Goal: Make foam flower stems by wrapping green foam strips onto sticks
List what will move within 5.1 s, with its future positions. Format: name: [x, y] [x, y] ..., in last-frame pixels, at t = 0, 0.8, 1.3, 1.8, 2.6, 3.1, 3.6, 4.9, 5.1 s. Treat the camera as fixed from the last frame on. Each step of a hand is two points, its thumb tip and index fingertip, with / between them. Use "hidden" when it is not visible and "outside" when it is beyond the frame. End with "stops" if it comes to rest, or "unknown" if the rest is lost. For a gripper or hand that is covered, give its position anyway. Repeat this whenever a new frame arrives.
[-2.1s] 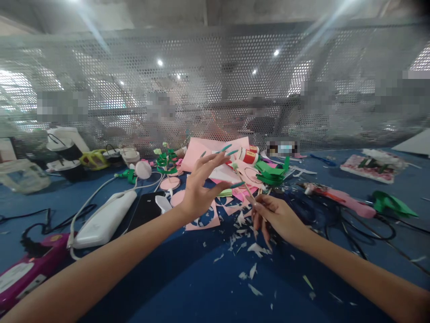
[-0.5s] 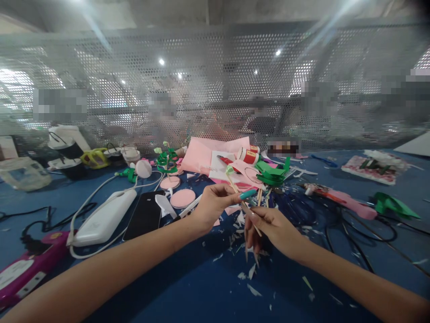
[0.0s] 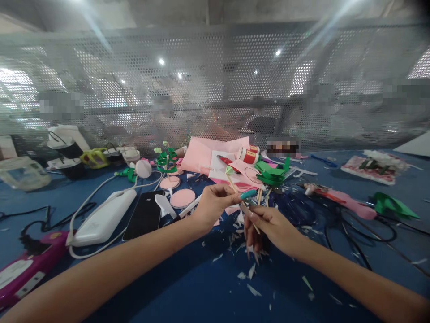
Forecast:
wooden stick with pale green tip: [238, 191] [234, 186] [233, 193] [234, 192] [205, 166] [206, 168] [214, 183] [202, 192] [201, 194]
long green foam strip: [271, 179] [271, 179] [271, 179] [271, 179] [271, 179] [271, 179] [271, 179] [269, 181] [256, 197]
left hand: [247, 197]/[237, 199] [233, 187]/[222, 157] [225, 180]/[226, 162] [233, 186]/[216, 151] [211, 165]/[212, 159] [209, 162]/[209, 164] [213, 178]/[215, 181] unknown
right hand: [245, 211]/[247, 228] [242, 214]/[246, 218] [238, 219]/[243, 224] [239, 216]/[243, 223] [238, 209]/[242, 215] [246, 212]/[253, 222] [254, 203]/[259, 215] [276, 179]/[274, 180] [262, 191]/[260, 190]

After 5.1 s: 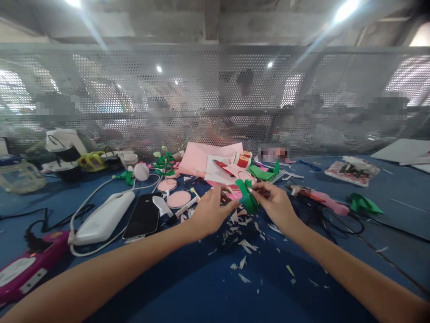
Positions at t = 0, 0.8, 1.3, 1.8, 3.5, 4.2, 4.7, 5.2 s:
long green foam strip: [247, 196] [241, 207] [243, 205] [235, 195] [271, 150] [249, 193] [241, 198] [240, 197]
short folded green foam strip: hidden hidden hidden hidden [233, 201] [204, 148] [216, 151] [216, 151]
left hand: [237, 203]/[233, 194] [242, 208]/[237, 198] [241, 215]/[238, 195] [232, 199]/[222, 182] [232, 208]/[226, 188] [217, 177]/[217, 168] [237, 202]/[243, 188] unknown
right hand: [251, 191]/[250, 190] [244, 200]/[241, 200] [251, 191]/[246, 192] [259, 185]/[256, 187] [270, 147]/[268, 144] [251, 181]/[251, 192] [242, 193]/[237, 190] unknown

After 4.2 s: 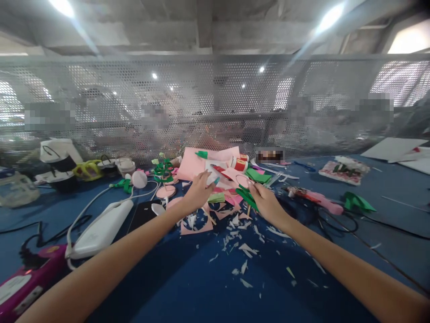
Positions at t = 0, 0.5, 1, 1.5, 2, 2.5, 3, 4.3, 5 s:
long green foam strip: [247, 197] [239, 203] [238, 202] [237, 201] [239, 201] [241, 198] [254, 193] [235, 191] [239, 184]
short folded green foam strip: [202, 154] [213, 157] stops
left hand: [215, 182]/[215, 173] [236, 207]/[241, 193] unknown
right hand: [248, 186]/[249, 196] [240, 198]/[235, 195] unknown

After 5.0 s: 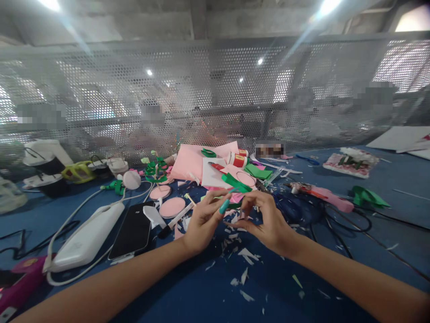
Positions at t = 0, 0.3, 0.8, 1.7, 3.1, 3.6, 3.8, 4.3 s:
long green foam strip: [236, 185] [217, 188] [225, 188] [220, 189] [224, 221] [238, 232] [235, 230] [239, 241]
left hand: [228, 209]/[237, 197] [229, 210]/[240, 201] [218, 208]/[226, 189] [231, 215]/[224, 195] [235, 235]/[250, 227] [234, 215]/[234, 193] [235, 217]/[239, 199] [233, 216]/[245, 210]
right hand: [236, 223]/[240, 197] [235, 226]/[230, 207] [235, 237]/[239, 229] [233, 224]/[236, 228] [246, 205]/[242, 208] [239, 214]/[234, 218] [242, 217]/[238, 223] [245, 211]/[236, 216]

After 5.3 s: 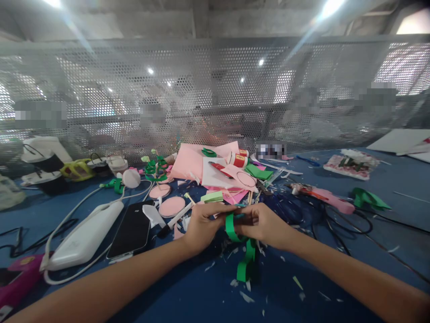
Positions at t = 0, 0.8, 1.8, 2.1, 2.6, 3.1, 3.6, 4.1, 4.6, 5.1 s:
long green foam strip: [242, 244] [250, 251] [240, 253] [245, 256] [241, 245] [248, 218] [220, 190] [216, 191] [215, 192] [223, 200]
left hand: [231, 214]/[238, 209] [230, 224]/[241, 209] [223, 219]/[236, 205] [228, 224]/[240, 209] [221, 228]/[244, 207] [247, 236]/[273, 234] [233, 193]/[232, 198] [231, 191]/[227, 194] [229, 191]/[224, 192] [224, 202]/[235, 199]
right hand: [235, 233]/[228, 229] [242, 206]/[245, 219] [244, 197]/[241, 214] [245, 194]/[242, 209] [249, 187]/[246, 195] [257, 182]/[254, 181] [245, 203]/[243, 208] [234, 215]/[233, 216] [235, 212]/[229, 217] [252, 188]/[234, 205]

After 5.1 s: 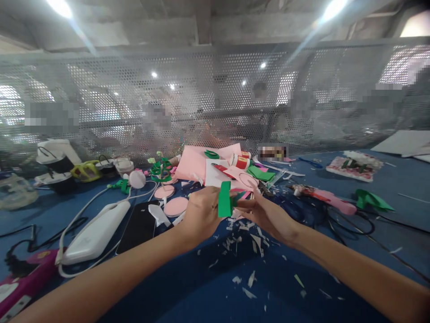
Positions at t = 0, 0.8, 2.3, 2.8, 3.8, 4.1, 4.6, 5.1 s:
long green foam strip: [226, 199] [241, 224] [246, 191] [250, 244] [244, 192] [235, 193] [236, 191] [245, 212]
left hand: [227, 200]/[238, 198] [233, 213]/[236, 218] [247, 213]/[253, 207] [233, 216]/[253, 221] [216, 204]/[237, 196] [225, 188]/[234, 189] [242, 202]/[245, 206] [237, 211]/[244, 218]
right hand: [253, 187]/[236, 204] [248, 195]/[245, 200] [243, 209]/[236, 198] [263, 179]/[241, 194] [260, 183]/[253, 191] [246, 208]/[243, 208] [238, 212]/[235, 209] [255, 183]/[246, 193]

